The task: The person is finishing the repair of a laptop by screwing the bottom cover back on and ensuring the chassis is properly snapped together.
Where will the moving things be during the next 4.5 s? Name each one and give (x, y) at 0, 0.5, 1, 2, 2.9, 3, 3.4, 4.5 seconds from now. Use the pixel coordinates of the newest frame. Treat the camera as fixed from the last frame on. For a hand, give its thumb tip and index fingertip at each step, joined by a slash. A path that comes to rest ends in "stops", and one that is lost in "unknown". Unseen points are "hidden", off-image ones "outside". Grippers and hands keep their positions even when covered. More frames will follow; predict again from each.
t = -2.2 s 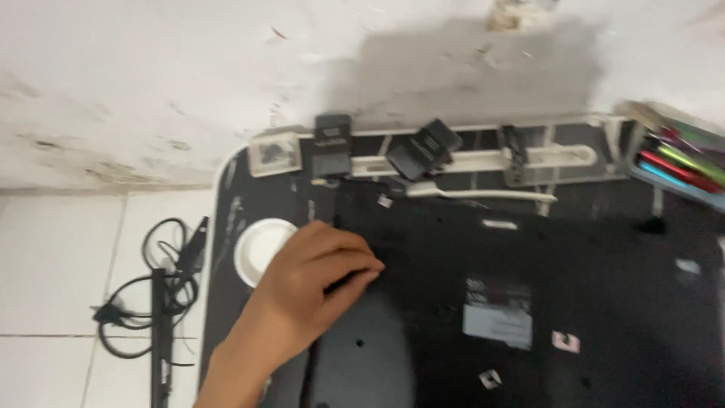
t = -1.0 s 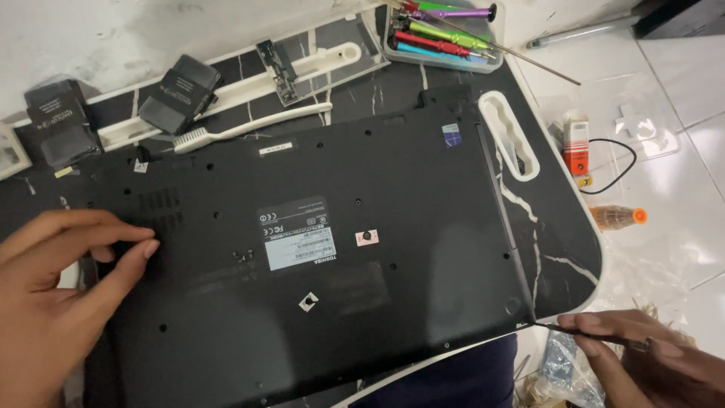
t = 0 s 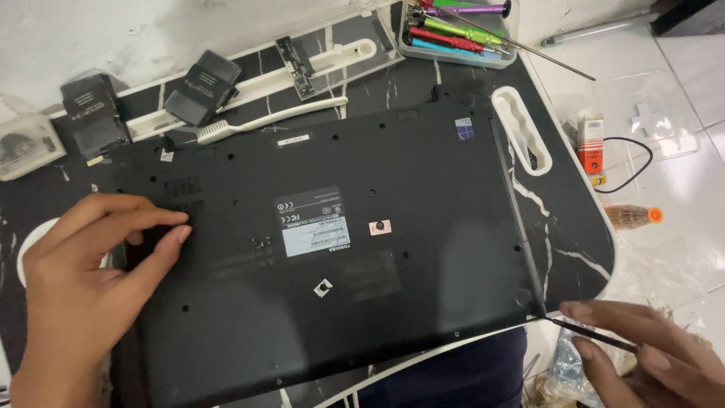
thin black pry tool: (604, 338) (599, 350) (612, 343) (593, 334) (608, 345) (609, 344) (604, 347) (540, 352)
right hand: (592, 350)/(573, 310) (602, 339)/(567, 318) (617, 326)/(568, 313) (604, 347)/(570, 324) (635, 339)/(574, 318) (625, 310)/(561, 293) (622, 330)/(564, 317) (552, 344)/(502, 331)

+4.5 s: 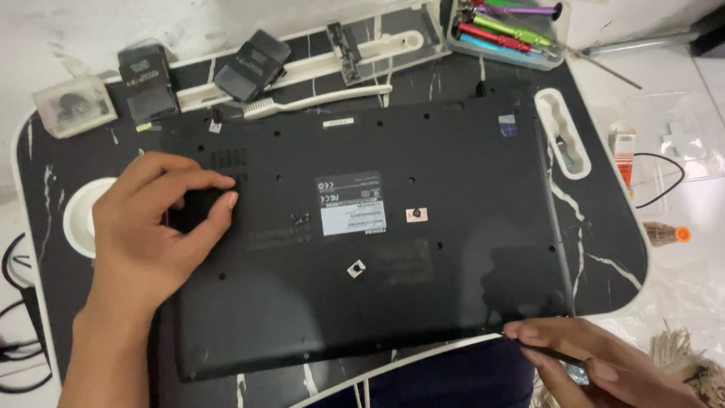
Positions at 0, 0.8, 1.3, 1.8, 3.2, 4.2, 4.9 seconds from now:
thin black pry tool: (560, 356) (532, 358) (546, 357) (648, 337) (634, 340) (633, 336) (631, 342)
right hand: (574, 348)/(521, 332) (511, 396)/(505, 347) (521, 382)/(542, 348) (635, 343)/(646, 333) (619, 341)/(616, 337) (614, 331)/(617, 318) (652, 348)/(609, 329)

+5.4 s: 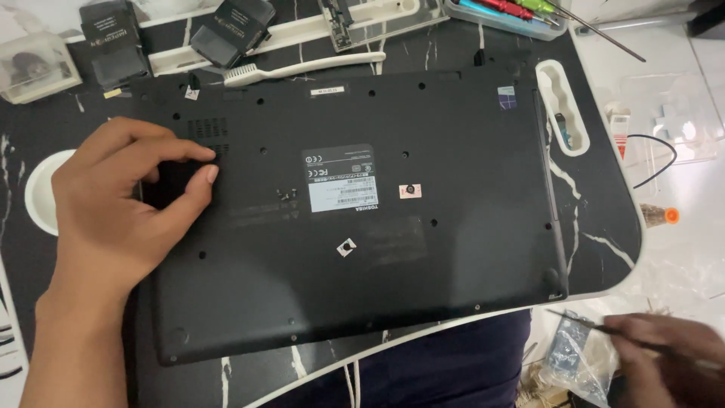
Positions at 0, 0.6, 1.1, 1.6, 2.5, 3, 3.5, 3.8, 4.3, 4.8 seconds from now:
thin black pry tool: (621, 333) (562, 330) (562, 332) (541, 331) (550, 346) (542, 344) (537, 343) (539, 336) (543, 343) (550, 341)
right hand: (618, 333)/(623, 327) (590, 329)/(535, 311) (583, 343)/(537, 316) (527, 373)/(526, 314) (515, 369)/(553, 335) (513, 341)/(568, 343) (516, 363)/(543, 330) (540, 366)/(532, 326) (528, 279)/(504, 216) (533, 270)/(505, 225)

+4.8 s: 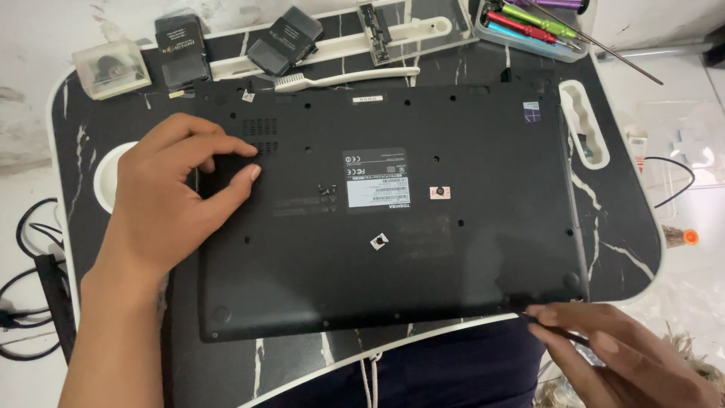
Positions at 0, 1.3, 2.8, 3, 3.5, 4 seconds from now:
thin black pry tool: (571, 335) (574, 329) (559, 336) (553, 318) (527, 268) (448, 288)
left hand: (252, 170)/(251, 155) (248, 173)/(246, 157) (246, 172)/(248, 156) (244, 175)/(242, 157) (221, 168)/(240, 161) (235, 173)/(247, 160)
right hand: (555, 269)/(529, 227) (568, 329)/(549, 318) (530, 331)/(583, 311) (529, 322)/(517, 302) (562, 236)/(497, 260) (455, 319)/(466, 253)

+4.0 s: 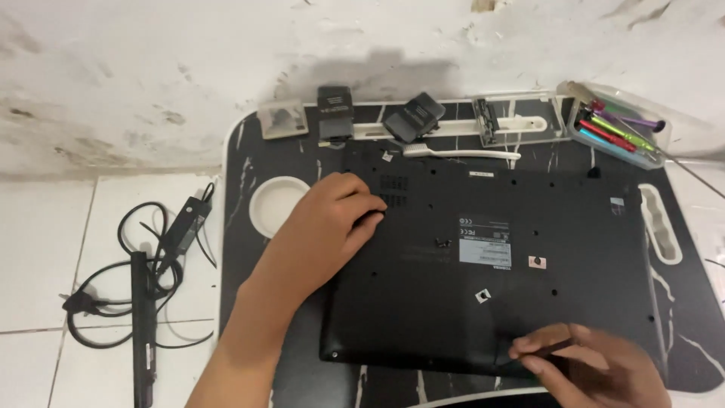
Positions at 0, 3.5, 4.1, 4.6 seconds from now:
left hand: (379, 220)/(388, 211) (387, 212)/(393, 205) (388, 207)/(392, 203) (389, 206)/(393, 202)
right hand: (546, 381)/(568, 321) (469, 360)/(476, 358) outside/(497, 377) (518, 362)/(494, 370)

